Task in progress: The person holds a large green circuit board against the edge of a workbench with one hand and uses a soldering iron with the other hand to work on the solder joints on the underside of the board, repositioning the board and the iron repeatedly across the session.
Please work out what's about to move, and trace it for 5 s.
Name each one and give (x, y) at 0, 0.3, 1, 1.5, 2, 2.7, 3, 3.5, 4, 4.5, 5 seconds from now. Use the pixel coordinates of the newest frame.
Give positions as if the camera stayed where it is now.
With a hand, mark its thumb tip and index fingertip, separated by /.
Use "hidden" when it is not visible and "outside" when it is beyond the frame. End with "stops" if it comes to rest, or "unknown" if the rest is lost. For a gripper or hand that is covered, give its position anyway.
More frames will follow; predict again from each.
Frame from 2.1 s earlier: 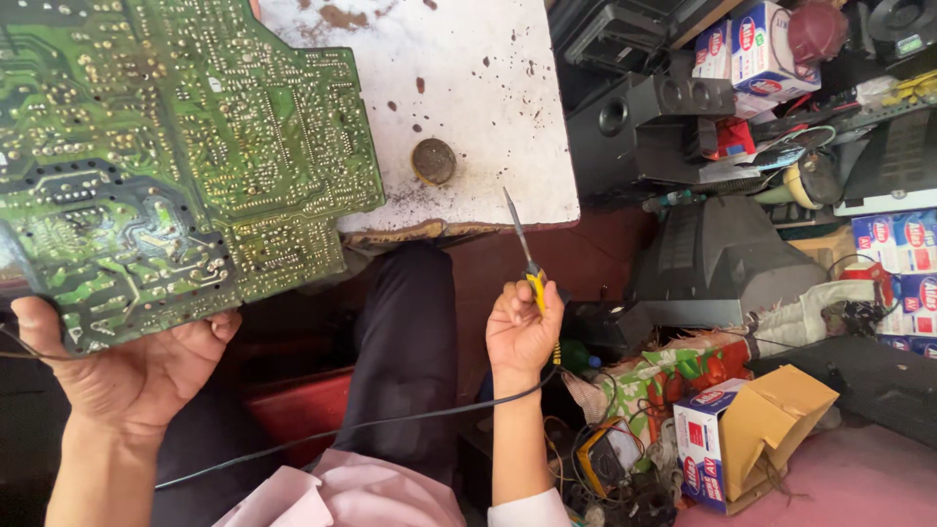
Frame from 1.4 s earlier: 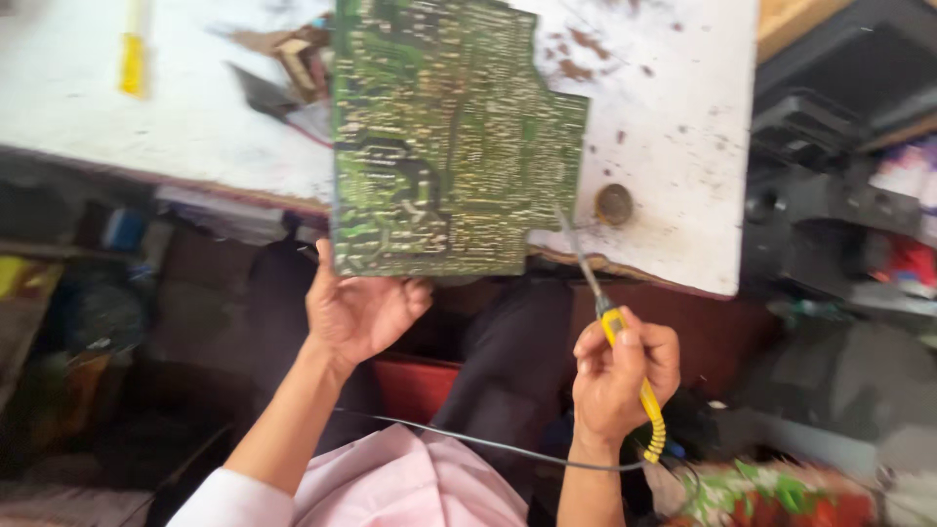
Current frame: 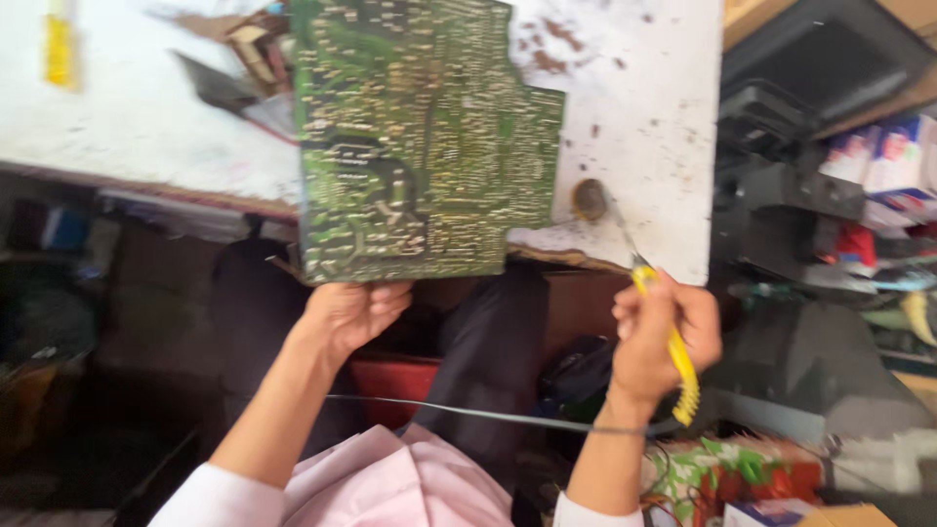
yellow-handled soldering iron: (644, 278) (537, 329) (508, 326) (502, 330) (496, 332) (497, 337) (495, 337) (495, 340) (494, 343) stops
right hand: (662, 279)/(654, 289) (558, 332)/(546, 325) (529, 327)/(513, 324) (522, 332)/(510, 328) (515, 335)/(502, 334) (514, 338)/(502, 337) (513, 340)/(502, 340) (514, 343)/(502, 342) (511, 349)/(501, 341) stops

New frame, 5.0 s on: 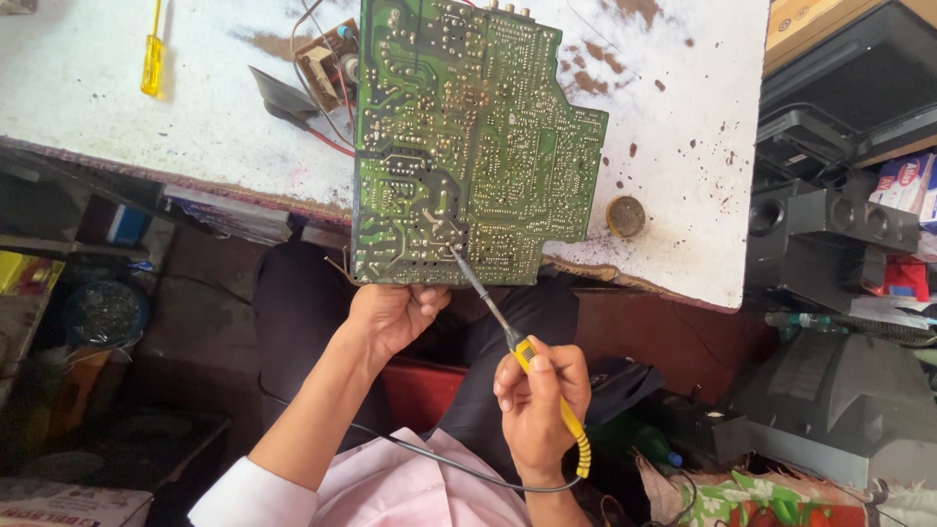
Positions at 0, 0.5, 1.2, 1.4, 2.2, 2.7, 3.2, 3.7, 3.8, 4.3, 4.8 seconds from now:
yellow-handled soldering iron: (524, 353) (518, 358) (505, 368) (504, 369) (506, 373) (504, 374) (505, 369) (505, 369) (504, 369) (510, 373) (517, 375)
right hand: (541, 360)/(532, 351) (528, 368)/(529, 351) (511, 382)/(513, 360) (511, 382)/(514, 360) (512, 386)/(513, 365) (510, 385)/(512, 364) (513, 384)/(515, 361) (511, 385)/(514, 364) (511, 383)/(514, 364) (515, 388)/(519, 367) (527, 386)/(527, 368)

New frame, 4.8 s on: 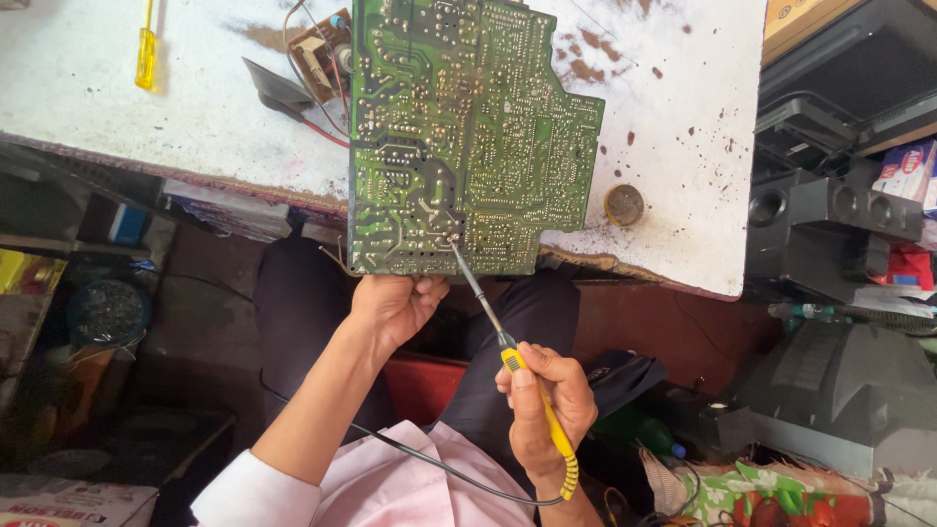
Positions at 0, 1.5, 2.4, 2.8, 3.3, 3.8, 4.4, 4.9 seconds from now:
yellow-handled soldering iron: (512, 359) (531, 338) (523, 342) (523, 344) (522, 345) (518, 350) (523, 352) (520, 343)
right hand: (523, 370)/(522, 352) (552, 345)/(536, 339) (547, 344)/(529, 344) (543, 348)/(530, 345) (542, 351)/(528, 347) (533, 359)/(525, 349) (538, 361)/(532, 346) (539, 350)/(527, 338)

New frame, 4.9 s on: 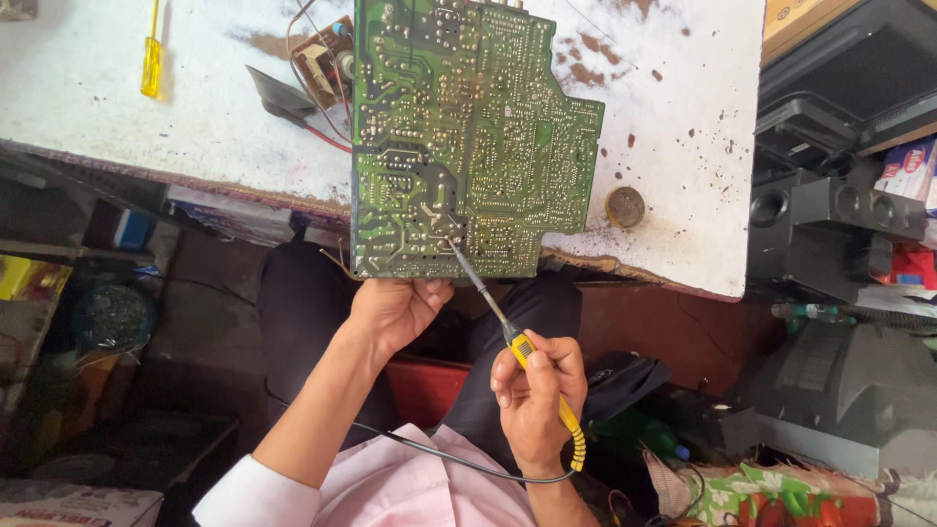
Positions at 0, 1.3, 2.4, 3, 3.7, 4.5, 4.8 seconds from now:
yellow-handled soldering iron: (521, 346) (517, 347) (513, 351) (522, 345) (505, 357) stops
right hand: (540, 352)/(529, 341) (534, 355)/(524, 345) (527, 363)/(521, 347) (540, 350)/(529, 347) (515, 369)/(516, 351) (506, 377)/(510, 356) (516, 369)/(516, 350)

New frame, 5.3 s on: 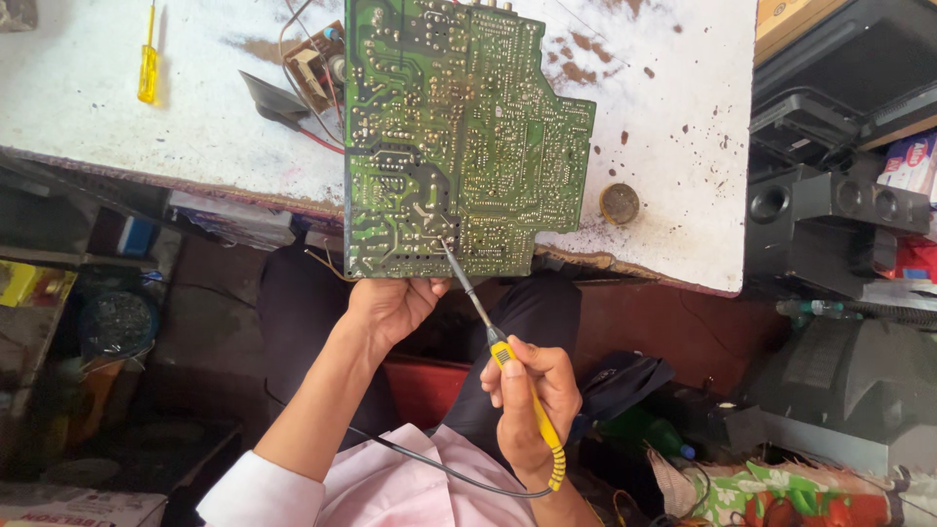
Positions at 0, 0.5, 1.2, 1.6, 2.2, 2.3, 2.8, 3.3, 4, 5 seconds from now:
large green circuit board: (458, 138) (433, 149) (438, 140) (451, 137) (464, 133) stops
yellow-handled soldering iron: (502, 353) (667, 343) (691, 328) (674, 273) (556, 325) (538, 324) (534, 327) (529, 328) (522, 335) (510, 348)
right hand: (514, 362)/(511, 346) (693, 349)/(672, 343) (713, 336)/(699, 332) (688, 275)/(683, 277) (579, 328)/(569, 317) (558, 327)/(546, 318) (552, 330)/(538, 321) (546, 331)/(537, 323) (537, 339)/(529, 328) (519, 356)/(519, 341)

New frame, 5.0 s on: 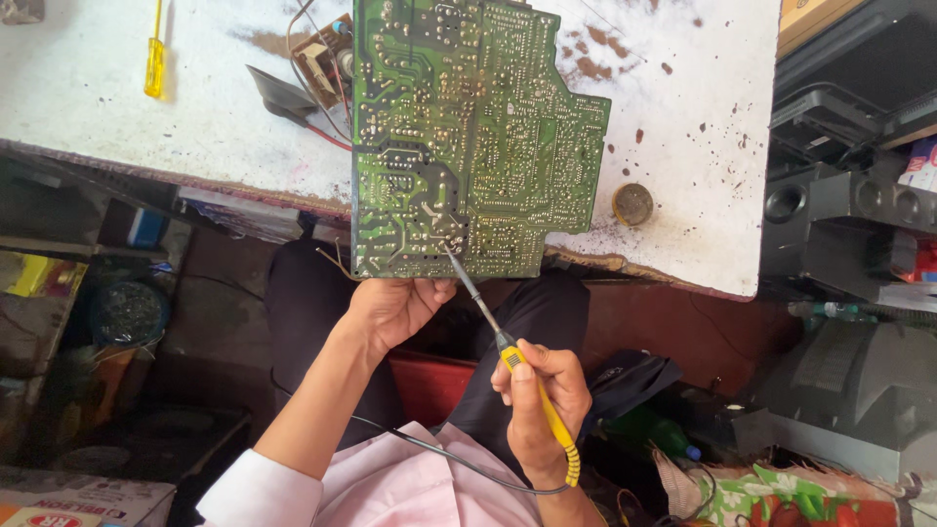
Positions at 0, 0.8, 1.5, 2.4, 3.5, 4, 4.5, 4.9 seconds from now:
yellow-handled soldering iron: (512, 357) (499, 363) (495, 364) (503, 361) (501, 361) (502, 361) stops
right hand: (522, 366)/(522, 350) (507, 375)/(509, 358) (505, 376)/(508, 354) (511, 371)/(512, 348) (508, 373)/(510, 353) (510, 373)/(511, 352) (514, 373)/(514, 352) (520, 369)/(518, 349)

